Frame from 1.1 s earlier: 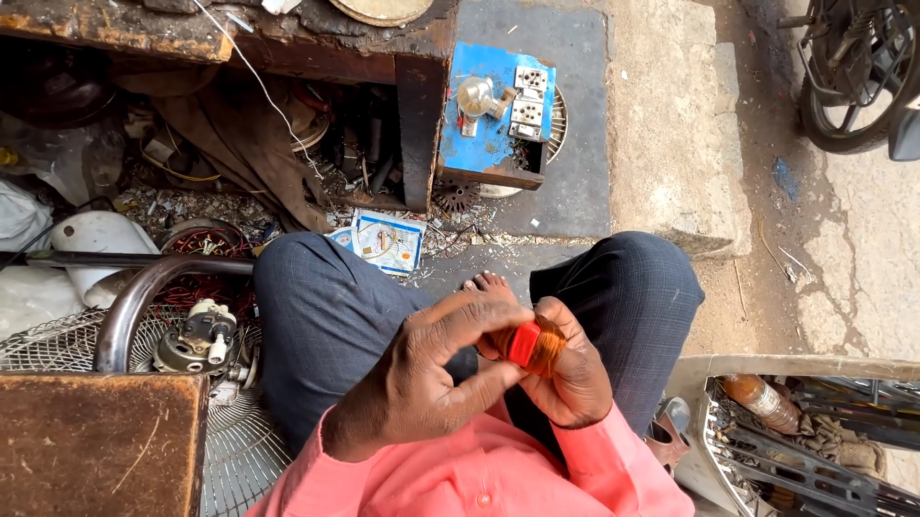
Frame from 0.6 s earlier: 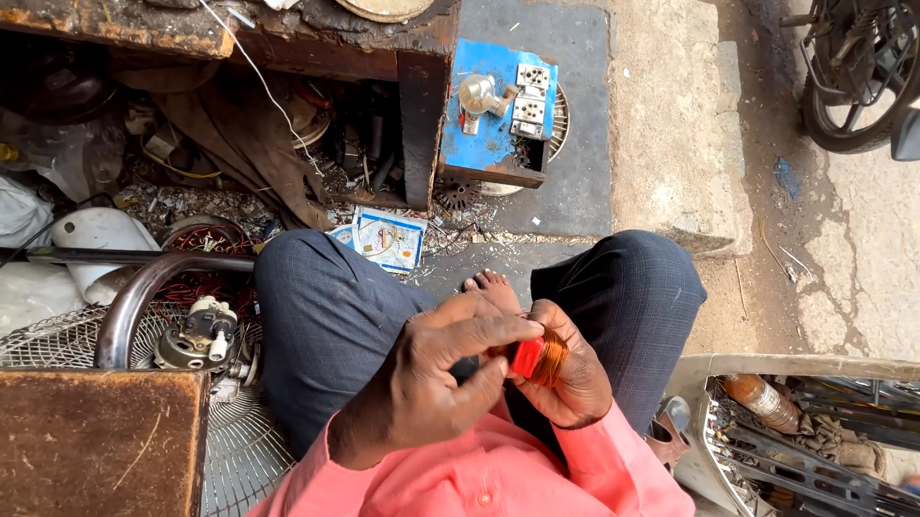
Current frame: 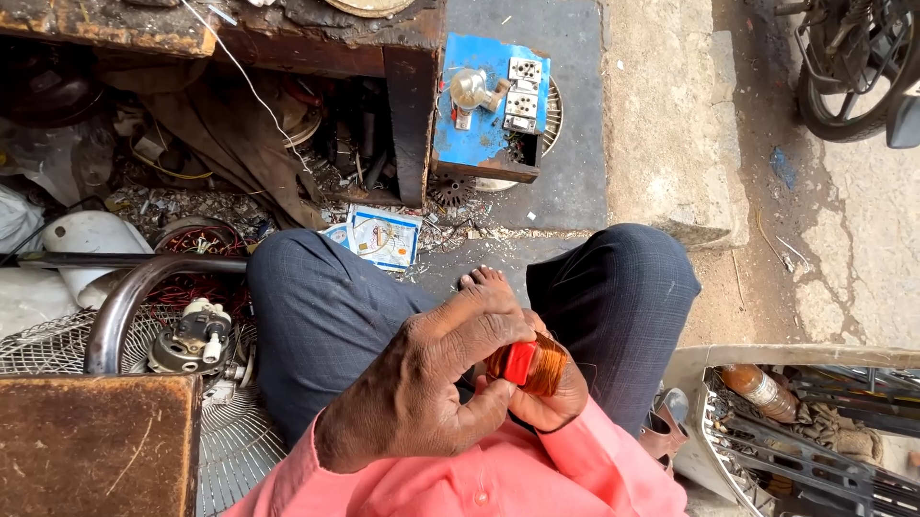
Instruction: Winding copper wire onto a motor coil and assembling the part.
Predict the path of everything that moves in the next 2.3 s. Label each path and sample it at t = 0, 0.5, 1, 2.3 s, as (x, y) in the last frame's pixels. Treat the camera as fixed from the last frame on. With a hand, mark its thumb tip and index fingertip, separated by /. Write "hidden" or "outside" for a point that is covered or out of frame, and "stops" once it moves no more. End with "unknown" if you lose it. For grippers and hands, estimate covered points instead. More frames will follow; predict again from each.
red plastic square cap: (519, 362) (512, 368) (488, 360) (497, 343)
copper wire coil: (545, 368) (541, 363) (533, 349) (538, 340)
left hand: (505, 380)/(529, 327) (492, 392)/(517, 337) (465, 387)/(487, 343) (484, 344)/(485, 283)
right hand: (526, 318)/(489, 274) (544, 342)/(523, 324) (532, 331)/(507, 295) (549, 336)/(530, 320)

